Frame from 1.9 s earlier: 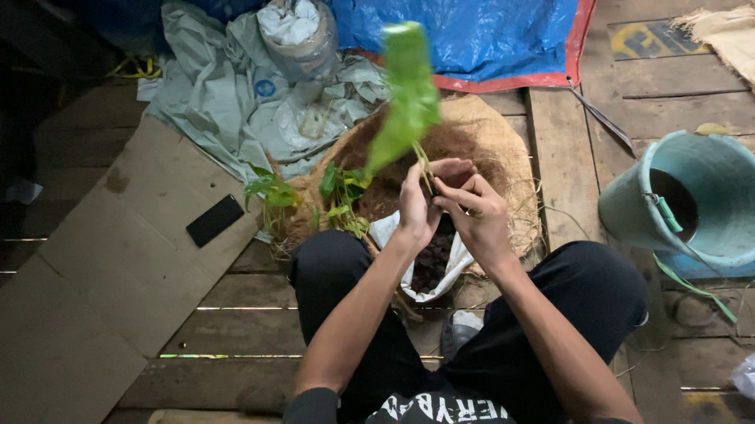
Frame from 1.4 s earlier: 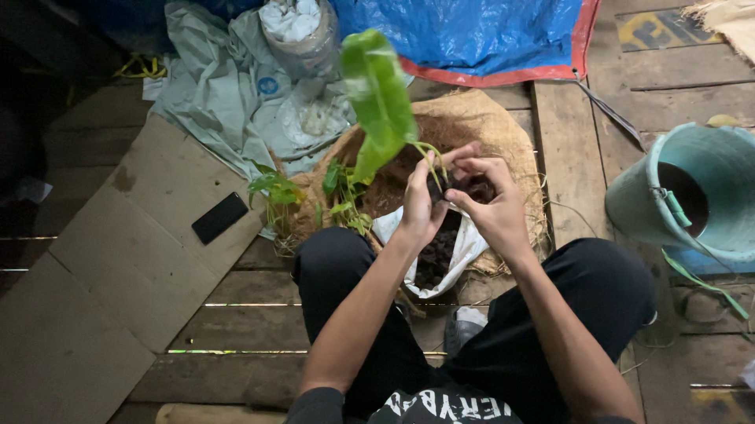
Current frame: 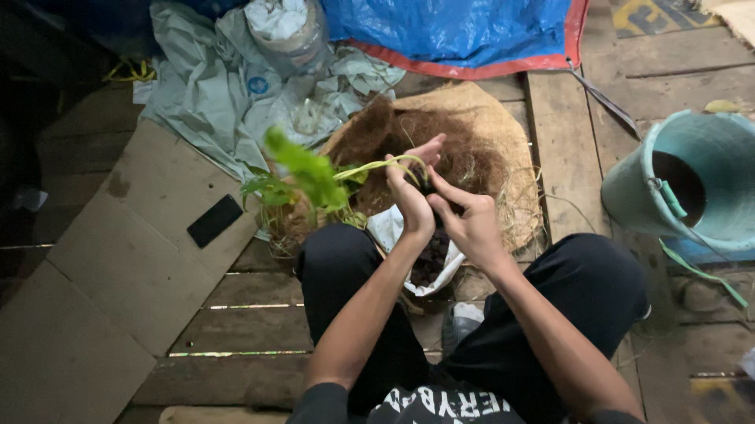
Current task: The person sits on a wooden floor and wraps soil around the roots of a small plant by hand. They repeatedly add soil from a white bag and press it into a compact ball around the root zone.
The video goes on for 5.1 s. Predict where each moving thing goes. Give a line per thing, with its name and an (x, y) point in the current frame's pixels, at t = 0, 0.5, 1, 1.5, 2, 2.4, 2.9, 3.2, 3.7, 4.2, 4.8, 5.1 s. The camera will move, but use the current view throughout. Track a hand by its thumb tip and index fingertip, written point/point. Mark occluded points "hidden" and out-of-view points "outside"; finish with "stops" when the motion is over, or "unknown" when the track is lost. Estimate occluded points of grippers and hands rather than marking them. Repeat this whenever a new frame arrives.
green-leaved plant with soil root ball: (413, 174) (425, 168) (404, 175) (403, 173) (410, 180) (421, 179) (431, 170) (434, 168) (432, 164) (447, 171) (441, 164) (438, 167)
left hand: (389, 156)/(436, 148) (401, 160)/(445, 162) (395, 159)/(416, 182) (397, 158)/(415, 184) (389, 161)/(418, 178) (406, 162)/(429, 176) (419, 155)/(437, 174) (424, 160)/(447, 164) (430, 156)/(446, 161) (439, 154)/(451, 171) (440, 164)/(456, 168) (433, 158)/(447, 179)
right hand: (437, 205)/(436, 179) (435, 193)/(435, 171) (423, 193)/(424, 178) (421, 200)/(423, 182) (424, 204)/(428, 175) (435, 196)/(442, 169) (440, 195)/(443, 170) (449, 184)/(448, 164) (447, 185)/(444, 163) (452, 192)/(456, 165) (450, 193)/(451, 171) (450, 188)/(444, 185)

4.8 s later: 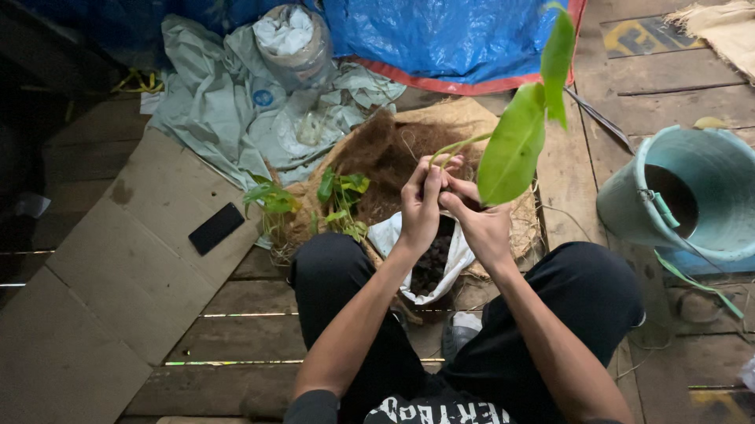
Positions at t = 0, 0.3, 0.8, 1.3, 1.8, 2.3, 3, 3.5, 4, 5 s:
green-leaved plant with soil root ball: (436, 168) (434, 172) (438, 174) (445, 174) (422, 189) (406, 198) stops
left hand: (435, 168)/(451, 173) (429, 163)/(443, 184) (431, 170)/(452, 181) (431, 176)/(447, 152) (446, 186)/(444, 172) (429, 190)/(439, 186) (431, 191)/(438, 189) (430, 193)/(436, 191) (425, 194)/(435, 194) (424, 192)/(434, 192)
right hand: (445, 197)/(446, 176) (446, 192)/(440, 189) (444, 200)/(448, 170) (452, 198)/(455, 169) (432, 208)/(441, 183) (482, 201)/(476, 193) (445, 230)/(445, 219) (432, 238)/(434, 234) (432, 241)/(437, 241) (436, 247)/(440, 247)

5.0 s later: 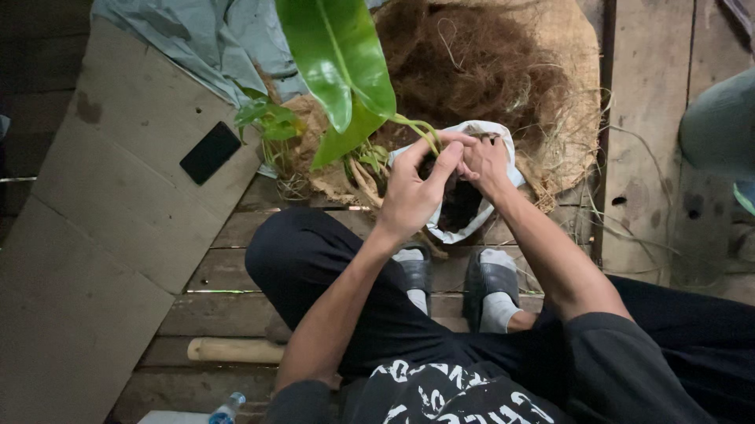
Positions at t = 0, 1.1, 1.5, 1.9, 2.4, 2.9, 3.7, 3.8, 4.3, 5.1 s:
green-leaved plant with soil root ball: (431, 150) (438, 143) (447, 134) (420, 131) (421, 138) (440, 139) (450, 143) (452, 143) (458, 147) (456, 158)
dark clump of soil: hidden hidden (496, 146) (496, 128) (498, 136) (482, 157) (519, 153) (514, 156) (507, 181) (476, 191)
left hand: (460, 148)/(474, 145) (465, 140)/(480, 137) (465, 131)/(470, 150) (438, 124)/(448, 138) (438, 131)/(451, 148) (460, 131)/(469, 120) (470, 135)/(483, 134) (472, 137)/(485, 133) (481, 145)/(486, 138) (414, 137)/(466, 120)
right hand: (463, 166)/(468, 166) (485, 155)/(483, 142) (502, 136)/(490, 130) (527, 115)/(501, 92) (529, 144)/(514, 108) (487, 174)/(499, 130) (549, 155)/(535, 123) (552, 152)/(527, 125) (484, 173)/(481, 165) (485, 173)/(467, 173)

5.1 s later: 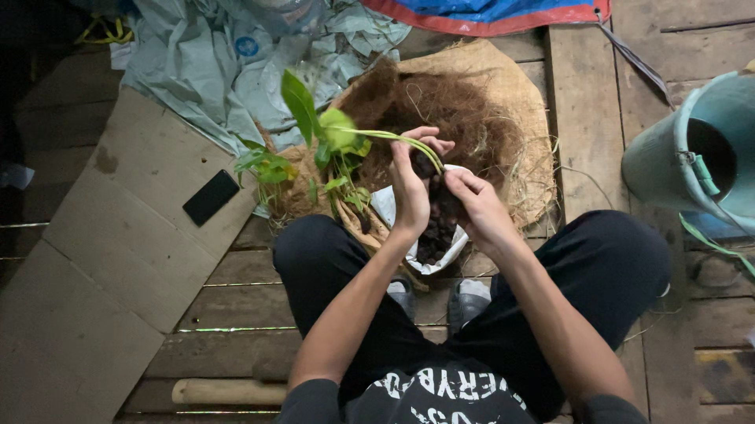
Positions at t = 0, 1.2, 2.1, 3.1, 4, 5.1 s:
green-leaved plant with soil root ball: (427, 161) (430, 171) (441, 155) (435, 144) (437, 158) (455, 161)
left hand: (393, 140)/(432, 131) (419, 155)/(441, 149) (450, 165)/(459, 158) (440, 136)/(447, 133) (432, 139)/(455, 136) (450, 154)/(468, 134)
right hand: (451, 174)/(438, 177) (441, 180)/(436, 182) (459, 169)/(449, 171) (457, 168)/(469, 132) (447, 181)/(459, 142) (454, 191)/(460, 155)

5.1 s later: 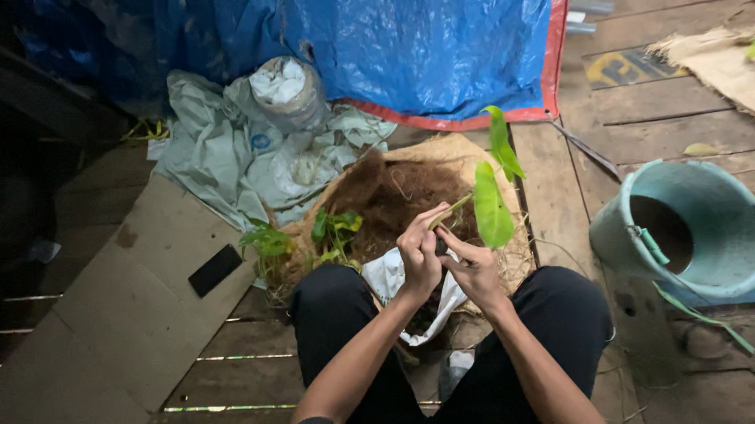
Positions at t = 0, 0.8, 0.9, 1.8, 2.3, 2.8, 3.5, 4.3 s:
green-leaved plant with soil root ball: (438, 233) (436, 226) (435, 227) (439, 228) (432, 219) (417, 228) (431, 222) (428, 218)
left hand: (431, 227)/(445, 210) (422, 220)/(443, 205) (420, 222)/(442, 204) (422, 209)/(450, 190) (398, 220)/(418, 189) (386, 211)/(424, 204) (407, 214)/(419, 196) (419, 219)/(422, 208)
right hand: (440, 259)/(442, 228) (432, 250)/(440, 212) (432, 251)/(442, 211) (442, 252)/(445, 213) (433, 244)/(440, 203) (422, 243)/(426, 210) (442, 225)/(437, 208) (442, 226)/(440, 205)

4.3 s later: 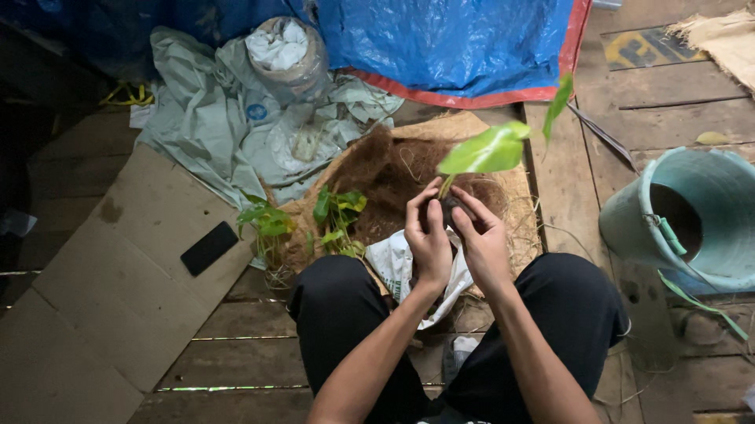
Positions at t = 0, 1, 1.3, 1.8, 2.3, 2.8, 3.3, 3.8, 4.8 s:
green-leaved plant with soil root ball: (442, 204) (470, 203) (466, 205) (481, 203) (479, 204) (471, 205) (469, 203) (461, 208) (475, 212)
left hand: (434, 204)/(436, 193) (454, 207)/(456, 183) (454, 201)/(459, 191) (496, 235)/(471, 179) (494, 232)/(473, 186) (488, 232)/(465, 187) (474, 226)/(453, 189) (472, 229)/(464, 199) (482, 234)/(465, 197)
right hand: (457, 212)/(454, 191) (490, 202)/(482, 187) (482, 207)/(475, 192) (505, 200)/(488, 189) (503, 201)/(485, 186) (496, 203)/(477, 187) (491, 202)/(474, 183) (485, 206)/(465, 189) (494, 212)/(477, 191)

